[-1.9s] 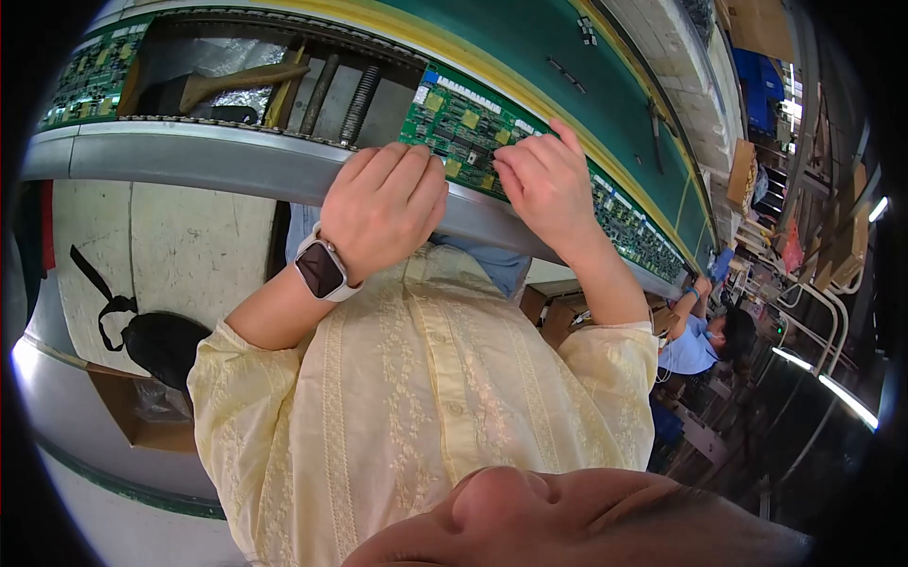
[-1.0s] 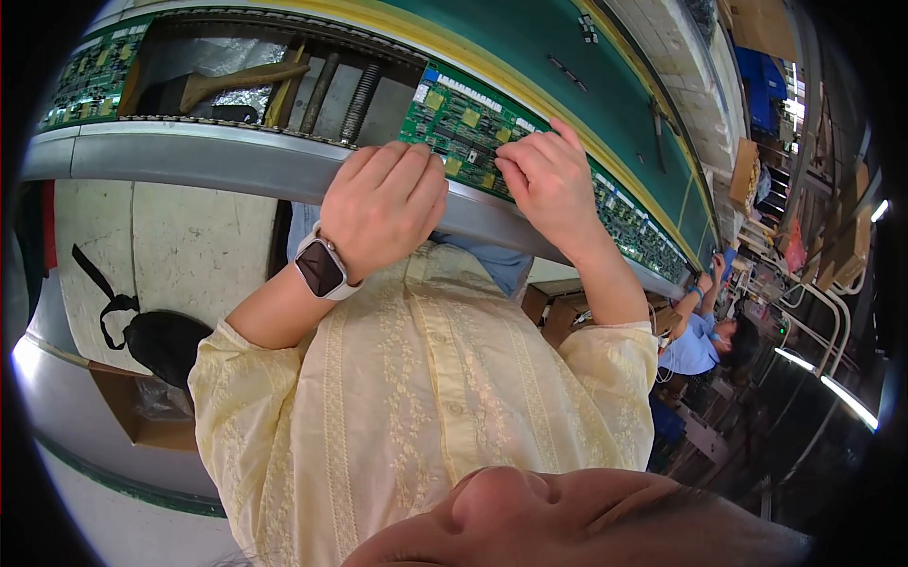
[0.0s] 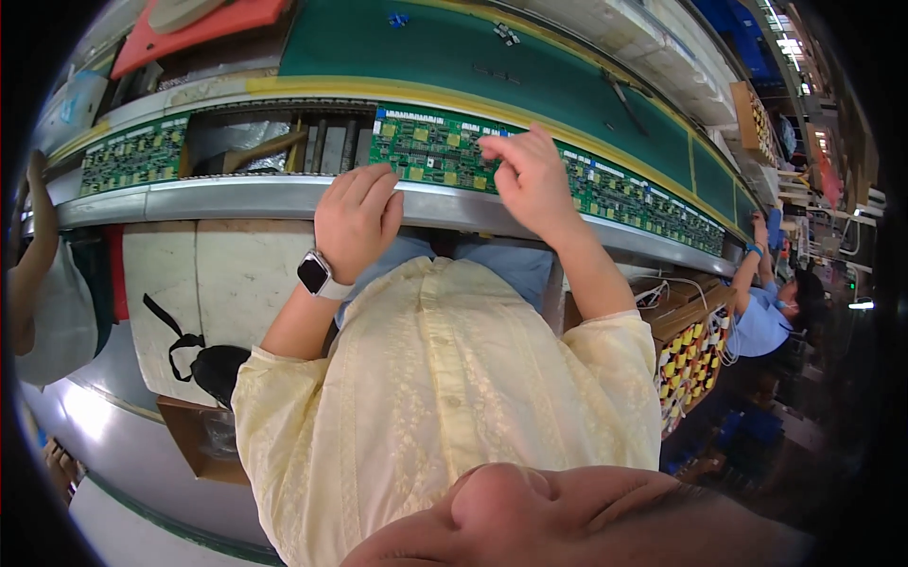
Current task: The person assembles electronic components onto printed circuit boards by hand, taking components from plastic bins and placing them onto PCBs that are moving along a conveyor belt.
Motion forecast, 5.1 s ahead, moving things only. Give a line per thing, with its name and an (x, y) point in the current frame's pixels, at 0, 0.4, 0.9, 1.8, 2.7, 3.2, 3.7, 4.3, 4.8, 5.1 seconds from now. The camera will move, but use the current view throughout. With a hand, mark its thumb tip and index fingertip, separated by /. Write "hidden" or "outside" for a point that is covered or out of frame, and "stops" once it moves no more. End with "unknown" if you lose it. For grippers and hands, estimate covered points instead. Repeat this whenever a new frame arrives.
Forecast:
green printed circuit board: (135, 156) (135, 156) (153, 159) (240, 149) (326, 146) (320, 151) stops
small blue component: hidden hidden hidden (379, 29) (413, 94) (393, 130) stops
left hand: (393, 192)/(395, 176) (145, 184)/(134, 170) (86, 160)/(82, 169) (180, 148)/(180, 136) (280, 170)/(261, 135) (408, 225)/(397, 184) (408, 229)/(396, 192) (407, 229)/(396, 194) unknown
right hand: (500, 165)/(482, 148) (388, 222)/(368, 185) (356, 231)/(336, 179) (386, 29)/(381, 23) (413, 99)/(414, 94) (402, 131)/(396, 127) (398, 137)/(394, 131) (397, 140)/(394, 133) (401, 144)/(391, 135) (412, 148)/(395, 135)

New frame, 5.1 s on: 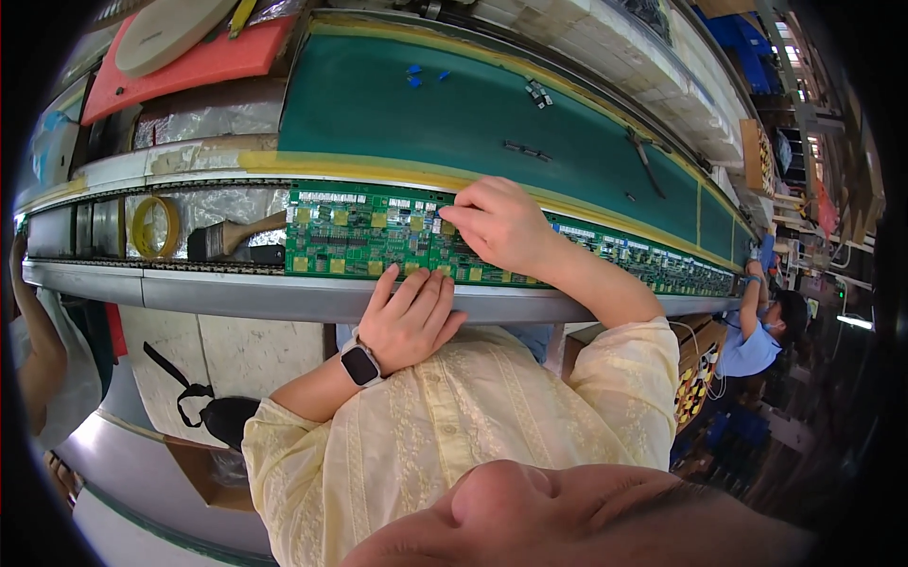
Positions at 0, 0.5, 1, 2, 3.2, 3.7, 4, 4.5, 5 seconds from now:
small blue component: (443, 75) (443, 75) (443, 75) (311, 175) (289, 204) (292, 198) stops
left hand: (457, 313)/(446, 279) (457, 310)/(447, 278) (457, 308)/(447, 276) (391, 296)/(366, 262) unknown
right hand: (460, 226)/(444, 215) (457, 218)/(442, 206) (453, 215)/(443, 207) (342, 181)/(337, 172) (325, 213)/(311, 206) (338, 213)/(317, 199) (332, 208)/(316, 195) (314, 204)/(317, 197) (524, 95)/(526, 86)

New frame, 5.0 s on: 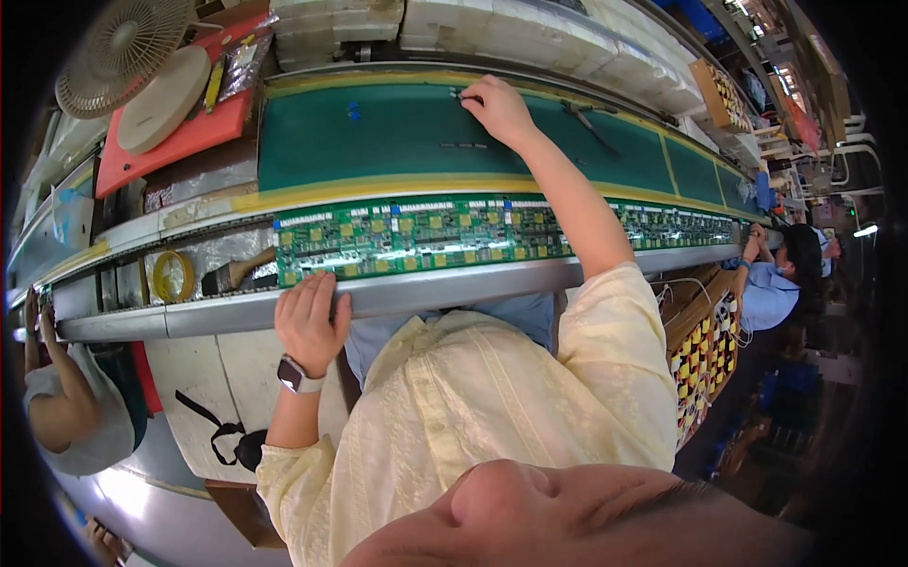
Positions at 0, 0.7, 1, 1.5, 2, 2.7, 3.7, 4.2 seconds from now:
black and silver transistor: (463, 96) (462, 244) (468, 247) (469, 247) (461, 253) stops
black and silver transistor: hidden hidden hidden hidden hidden hidden (317, 247) (337, 264)
left hand: (341, 294)/(330, 275) (419, 295)/(415, 276) (436, 294)/(427, 272) (436, 294)/(428, 270) (433, 294)/(426, 272) (430, 296)/(423, 273) (362, 289)/(343, 269) (367, 291)/(349, 273)
right hand: (462, 104)/(464, 96) (474, 253)/(464, 246) (477, 252)/(470, 246) (484, 254)/(471, 246) (469, 269)/(459, 254) (464, 214)/(467, 214) (350, 245)/(338, 239) (375, 261)/(364, 257)

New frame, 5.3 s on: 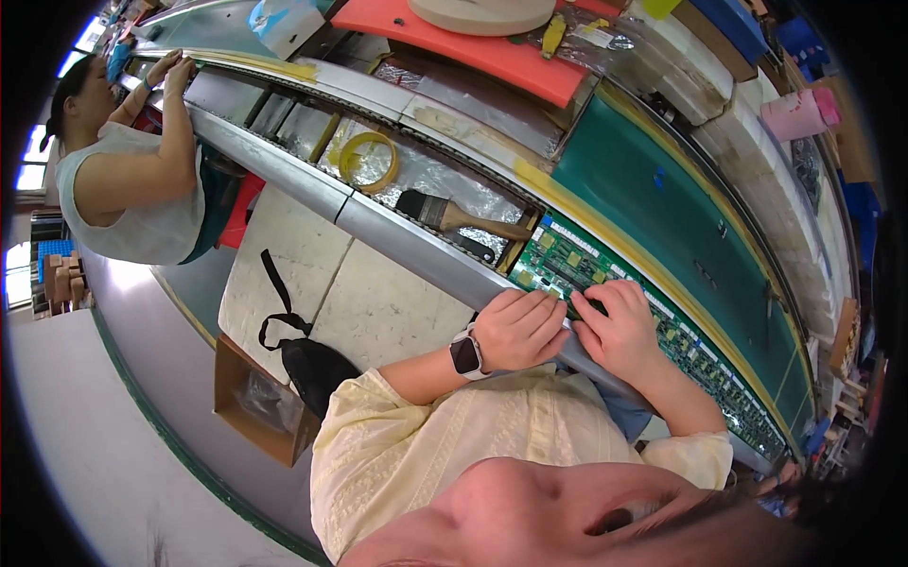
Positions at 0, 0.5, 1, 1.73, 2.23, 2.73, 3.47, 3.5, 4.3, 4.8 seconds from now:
thin black resistor network strip: hidden hidden hidden (636, 365) (628, 377) (626, 381) (628, 380) (628, 380) (651, 343) (653, 344)
left hand: (562, 325)/(565, 304) (537, 326)/(539, 303) (522, 296)/(531, 280) (600, 380)/(624, 375) (598, 381)/(627, 376) (600, 386)/(626, 380) (606, 389)/(632, 379) (607, 388)/(632, 379) (615, 360)/(631, 344) (619, 362)/(635, 347)
right hand: (581, 324)/(578, 299) (548, 322)/(557, 314) (719, 309)/(725, 296) (629, 381)/(645, 367) (626, 392)/(638, 381) (622, 398)/(632, 387) (622, 397)/(633, 384) (622, 396)/(633, 384) (649, 347)/(655, 342) (653, 349)/(659, 345)

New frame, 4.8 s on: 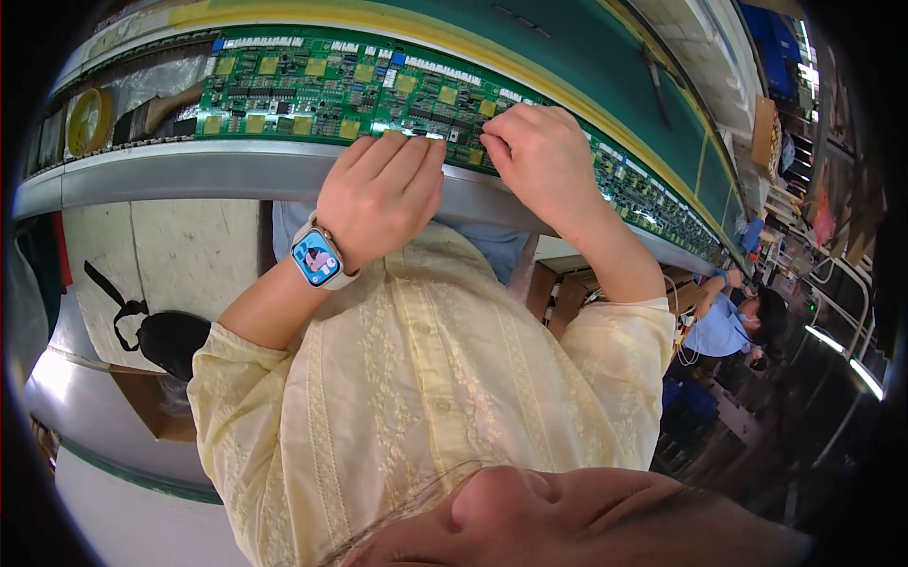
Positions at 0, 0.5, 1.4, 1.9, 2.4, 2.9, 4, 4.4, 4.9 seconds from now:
thin black resistor network strip: hidden hidden hidden (538, 27) (542, 40) (461, 197) (458, 193) (425, 163) (309, 96)
left hand: (429, 172)/(440, 142) (431, 174)/(444, 144) (431, 177)/(440, 145) (403, 179)/(422, 149) (218, 122)/(163, 88) (418, 222)/(440, 193) (422, 209)/(445, 190) (323, 156)/(335, 126) (272, 127)/(259, 95)
right hand: (483, 141)/(491, 133) (492, 137)/(501, 136) (492, 143)/(498, 139) (512, 112)/(501, 102) (530, 49)/(530, 39) (448, 199)/(450, 176) (447, 214)/(452, 196) (428, 167)/(435, 159) (339, 107)/(342, 95)

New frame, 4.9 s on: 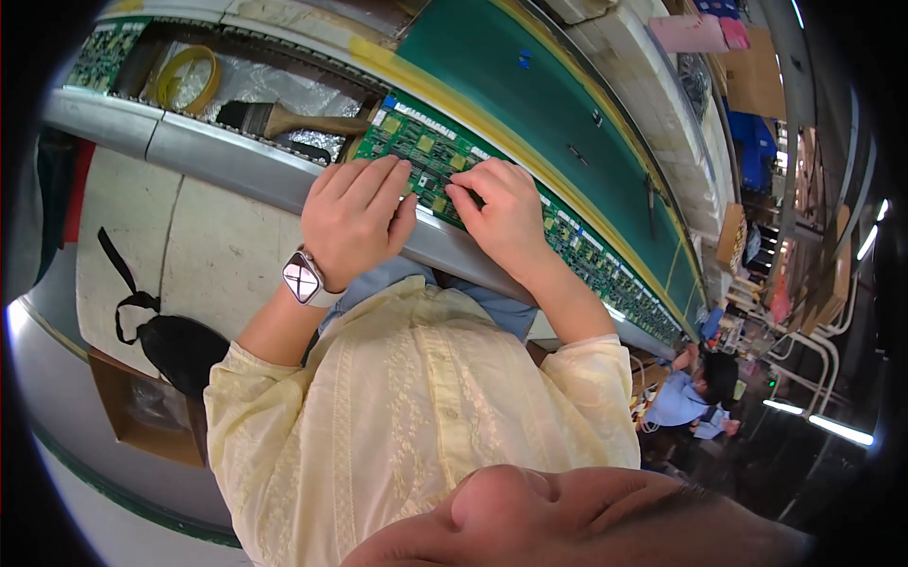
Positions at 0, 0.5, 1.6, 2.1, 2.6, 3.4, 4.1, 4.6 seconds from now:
left hand: (401, 191)/(406, 161) (410, 199)/(413, 166) (416, 197)/(412, 170) (416, 199)/(411, 171) (413, 198)/(412, 168) (415, 198)/(411, 169) (374, 183)/(383, 149) (392, 221)/(406, 193)

